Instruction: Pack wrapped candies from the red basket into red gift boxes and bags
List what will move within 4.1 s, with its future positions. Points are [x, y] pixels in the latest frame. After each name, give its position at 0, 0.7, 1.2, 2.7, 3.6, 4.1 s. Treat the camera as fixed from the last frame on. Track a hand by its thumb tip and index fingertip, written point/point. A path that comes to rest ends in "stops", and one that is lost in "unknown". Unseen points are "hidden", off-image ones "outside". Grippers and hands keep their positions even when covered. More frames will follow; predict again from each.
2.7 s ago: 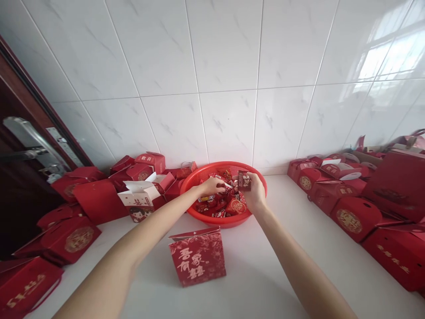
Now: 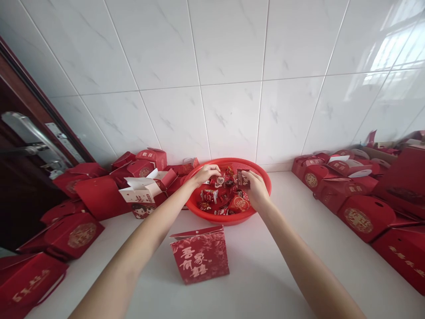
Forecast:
bunch of dark red candy packets: [244, 179] [245, 180] [246, 179] [252, 173] stops
left hand: [220, 174]/[218, 176] [209, 188]/[215, 181] [218, 190]/[218, 183] [224, 191]/[221, 189] [226, 190]/[227, 188] [231, 183]/[226, 185]
right hand: [240, 170]/[240, 174] [242, 171]/[242, 174] [243, 171]/[242, 173] [249, 169]/[254, 171] stops

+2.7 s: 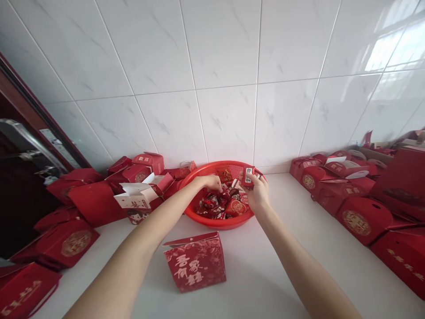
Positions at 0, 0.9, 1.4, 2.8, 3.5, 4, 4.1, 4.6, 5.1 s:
left hand: [222, 194]/[219, 193] [224, 193]/[226, 191] [229, 186]/[224, 188] [235, 188]/[238, 184] [228, 174]/[229, 173] [229, 181]/[229, 179] [231, 183]/[231, 182] [231, 197]/[238, 191] [232, 183]/[234, 177]

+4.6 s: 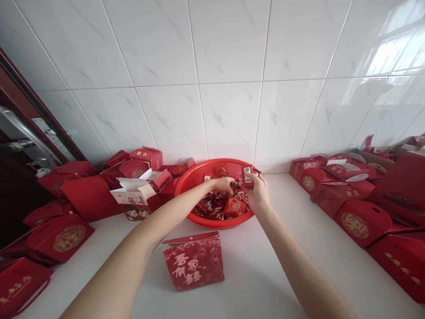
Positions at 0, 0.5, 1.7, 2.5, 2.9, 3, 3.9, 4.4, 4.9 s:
left hand: [230, 195]/[237, 190] [232, 181]/[233, 176] [209, 208]/[220, 190] [208, 194]/[217, 176] [219, 194]/[225, 189] [224, 190]/[230, 187] [225, 183]/[230, 186] [205, 203]/[214, 186] [226, 198]/[229, 193]

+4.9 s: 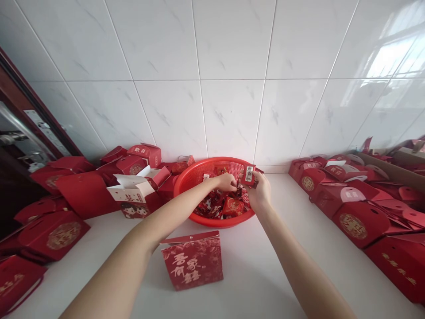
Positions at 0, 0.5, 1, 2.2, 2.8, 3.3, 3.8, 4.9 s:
red snack packet with gold emblem: [232, 206] [232, 206] [232, 206] [224, 193] [213, 188] [214, 170] stops
left hand: [226, 197]/[228, 192] [247, 202]/[249, 191] unknown

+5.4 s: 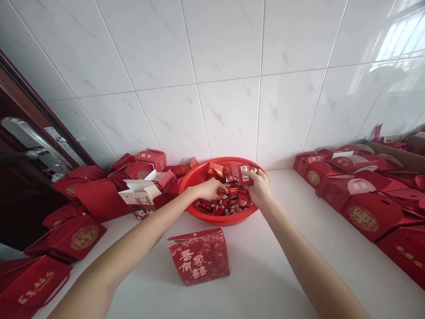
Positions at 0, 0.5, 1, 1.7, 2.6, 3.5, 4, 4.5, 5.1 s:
left hand: [216, 197]/[228, 194] [219, 211]/[224, 201] [220, 196]/[222, 187] [207, 214]/[212, 211] [213, 217]/[219, 216] [227, 192]/[223, 187] [234, 213]/[238, 206] [230, 183]/[224, 182] [233, 166]/[226, 171]
right hand: [243, 171]/[250, 172] [243, 171]/[251, 172] [243, 171]/[251, 172] [243, 171]/[251, 172] [243, 172]/[252, 173] [243, 171]/[252, 172] [242, 172]/[249, 171] [241, 171]/[249, 170] [238, 172]/[242, 169]

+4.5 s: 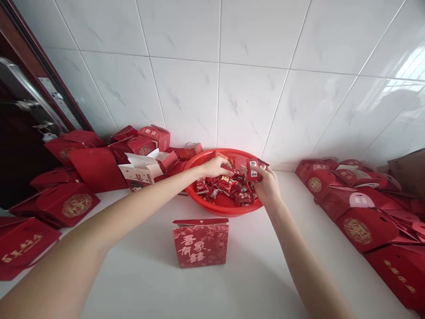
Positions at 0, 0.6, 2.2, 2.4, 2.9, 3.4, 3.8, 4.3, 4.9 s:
bunch of dark red candy packets: [255, 170] [251, 170] [263, 159] [264, 160] [269, 158] [271, 158] stops
left hand: [236, 176]/[229, 174] [244, 159]/[234, 163] [211, 184]/[223, 187] [211, 186]/[223, 186] [212, 188]/[217, 188] [207, 177]/[219, 171] [211, 174]/[218, 174] [211, 176]/[216, 178] [216, 196]/[216, 196]
right hand: [252, 166]/[259, 166] [249, 166]/[253, 164] [264, 157]/[266, 156] [265, 156]/[267, 154] [271, 154]/[273, 155] [274, 153]/[276, 154] [275, 154]/[276, 153] [280, 152]/[280, 153] [276, 153]/[278, 154]

